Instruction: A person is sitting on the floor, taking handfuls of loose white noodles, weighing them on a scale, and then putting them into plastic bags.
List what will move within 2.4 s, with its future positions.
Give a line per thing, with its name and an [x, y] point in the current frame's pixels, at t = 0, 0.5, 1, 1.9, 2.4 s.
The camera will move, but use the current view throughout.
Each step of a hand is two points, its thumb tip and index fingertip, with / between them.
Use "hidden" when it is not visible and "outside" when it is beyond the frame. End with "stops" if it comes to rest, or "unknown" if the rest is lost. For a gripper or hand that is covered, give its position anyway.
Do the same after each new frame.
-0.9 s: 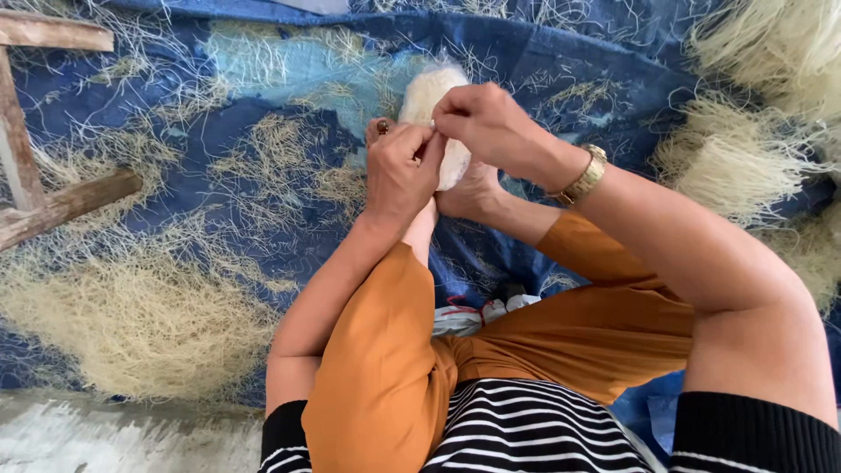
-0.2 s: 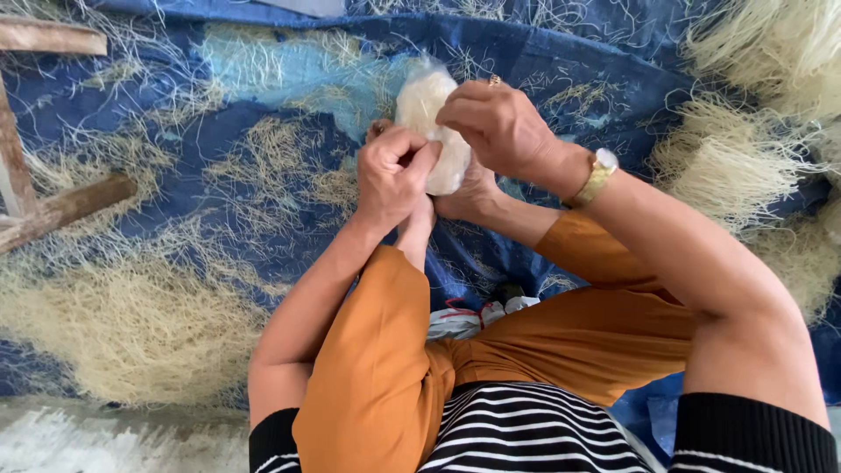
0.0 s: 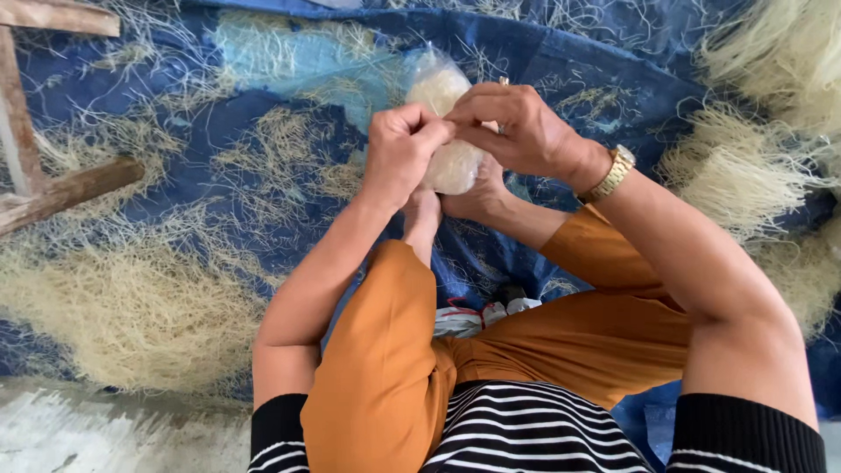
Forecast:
clear plastic bag of white noodles: [443, 127] [439, 132] [450, 140] [460, 128] [456, 123]
left hand: [455, 128]/[439, 151] [438, 118]/[441, 108] [448, 115]/[455, 111] [463, 124]/[441, 142] [449, 138]/[446, 148]
right hand: [453, 134]/[445, 125] [444, 114]/[446, 114] [459, 125]/[460, 126] [471, 132]/[464, 139] [486, 123]/[464, 126]

